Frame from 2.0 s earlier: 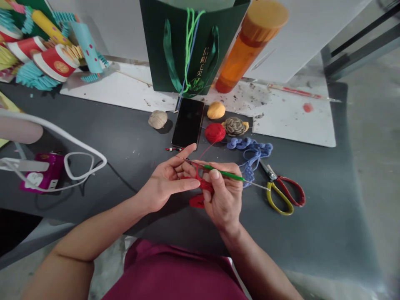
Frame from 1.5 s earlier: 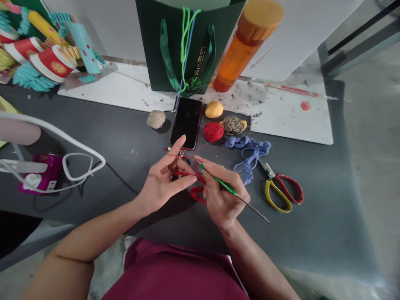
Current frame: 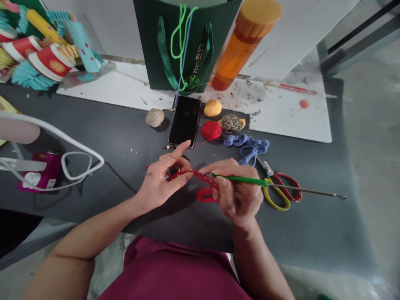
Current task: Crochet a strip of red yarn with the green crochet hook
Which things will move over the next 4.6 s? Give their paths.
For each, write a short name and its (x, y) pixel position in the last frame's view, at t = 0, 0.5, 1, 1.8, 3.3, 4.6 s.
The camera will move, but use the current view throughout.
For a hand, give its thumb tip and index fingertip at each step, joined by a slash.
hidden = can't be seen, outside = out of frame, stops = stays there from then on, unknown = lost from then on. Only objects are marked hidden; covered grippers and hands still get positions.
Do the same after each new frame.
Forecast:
green crochet hook: (245, 180) (214, 201) (241, 175) (215, 182) (213, 187) (217, 164)
red crocheted strip: (206, 183) (196, 192) (203, 184) (193, 190) (191, 188) (198, 188)
left hand: (195, 173)/(194, 147) (192, 174)/(185, 139) (192, 172)/(195, 147) (194, 173)/(189, 141) (192, 168)/(189, 145) (197, 174)/(199, 151)
right hand: (215, 178)/(212, 175) (196, 183)/(189, 179) (222, 173)/(216, 169) (196, 176)/(196, 173) (195, 178)/(194, 174) (206, 162)/(202, 165)

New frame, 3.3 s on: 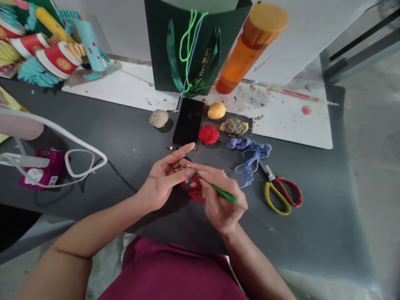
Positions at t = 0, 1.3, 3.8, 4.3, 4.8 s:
green crochet hook: (217, 189) (222, 167) (193, 137) (198, 142) (201, 143)
red crocheted strip: (195, 189) (202, 189) (182, 181) stops
left hand: (197, 170)/(194, 147) (202, 176)/(203, 153) (176, 147)/(178, 134) (181, 150)/(180, 137) (181, 152)/(181, 139)
right hand: (199, 180)/(199, 176) (211, 164)/(205, 167) outside (205, 167)/(213, 168) (223, 160)/(222, 164)

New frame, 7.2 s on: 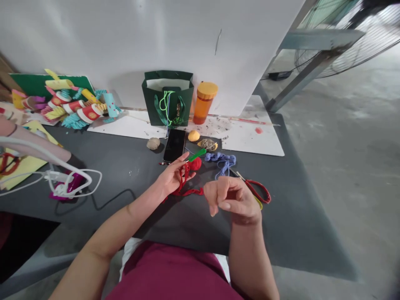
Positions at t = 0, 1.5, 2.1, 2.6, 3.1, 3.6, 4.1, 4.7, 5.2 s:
green crochet hook: (197, 155) (200, 159) (200, 160) (200, 172) (204, 162) (206, 158) stops
red crocheted strip: (182, 183) (180, 175) (185, 172) (181, 177) (186, 172) stops
left hand: (186, 162)/(189, 153) (186, 159)/(184, 133) (185, 167)/(178, 143) (186, 166)/(176, 144) (184, 167)/(181, 148) (184, 168)/(182, 147) stops
right hand: (218, 205)/(221, 205) (185, 157)/(184, 156) (186, 158)/(188, 161) (185, 165)/(183, 165) (191, 160)/(192, 162) (196, 156)/(197, 159) (202, 157)/(200, 160) stops

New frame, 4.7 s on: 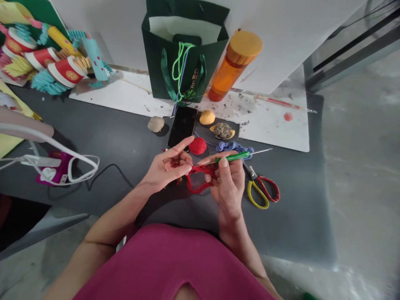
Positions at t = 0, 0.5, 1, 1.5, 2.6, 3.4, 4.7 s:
green crochet hook: (233, 157) (233, 159) (235, 161) (236, 164) (235, 173) (217, 187) (222, 162)
red crocheted strip: (201, 175) (201, 174) (202, 174) (203, 174) (200, 173) (188, 177) (196, 173)
left hand: (193, 169)/(195, 138) (194, 169)/(194, 137) (194, 167)/(192, 137) (191, 167)/(189, 136) (192, 165)/(188, 134) (191, 160)/(176, 127) (195, 169)/(196, 140)
right hand: (222, 156)/(218, 159) (219, 158)/(217, 161) (219, 160)/(217, 162) (217, 162)/(216, 162) (212, 169)/(209, 169) (196, 172)/(193, 168) (210, 159)/(206, 161)

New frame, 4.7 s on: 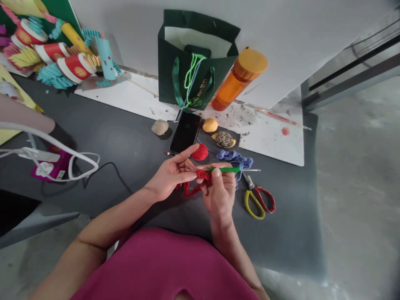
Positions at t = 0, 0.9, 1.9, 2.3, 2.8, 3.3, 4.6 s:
green crochet hook: (225, 170) (230, 175) (227, 169) (215, 187) (231, 171) (218, 169) (250, 149)
red crocheted strip: (199, 179) (198, 179) (199, 176) (190, 187) (196, 182) (197, 182) (208, 158)
left hand: (199, 174)/(200, 147) (197, 169)/(195, 147) (199, 171)/(196, 147) (198, 169)/(194, 146) (196, 170)/(197, 148) (200, 179)/(204, 154) (212, 145)/(202, 109)
right hand: (213, 166)/(209, 167) (214, 170)/(212, 169) (214, 165)/(211, 166) (199, 173)/(198, 171) (216, 169)/(214, 168) (211, 165)/(207, 168) (223, 143)/(223, 144)

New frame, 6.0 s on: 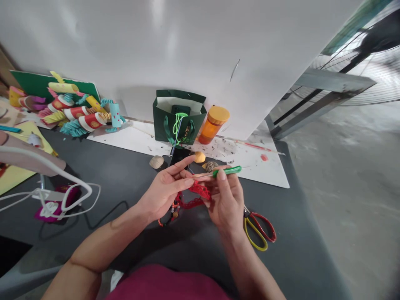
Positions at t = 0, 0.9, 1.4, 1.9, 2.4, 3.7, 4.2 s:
green crochet hook: (227, 171) (222, 175) (220, 184) (219, 177) (222, 184) (219, 174) (215, 174)
red crocheted strip: (198, 193) (196, 197) (195, 196) (194, 198) (185, 195) (182, 198) (185, 196)
left hand: (196, 181)/(194, 158) (198, 183)/(196, 160) (195, 179)/(192, 157) (198, 183)/(198, 161) (196, 180)/(196, 160) (196, 185)/(203, 165) (200, 185)/(195, 154)
right hand: (215, 171)/(210, 173) (211, 172)/(207, 173) (203, 178)/(201, 176) (207, 174)/(203, 175) (205, 179)/(202, 178) (211, 173)/(205, 174) (206, 172)/(203, 172)

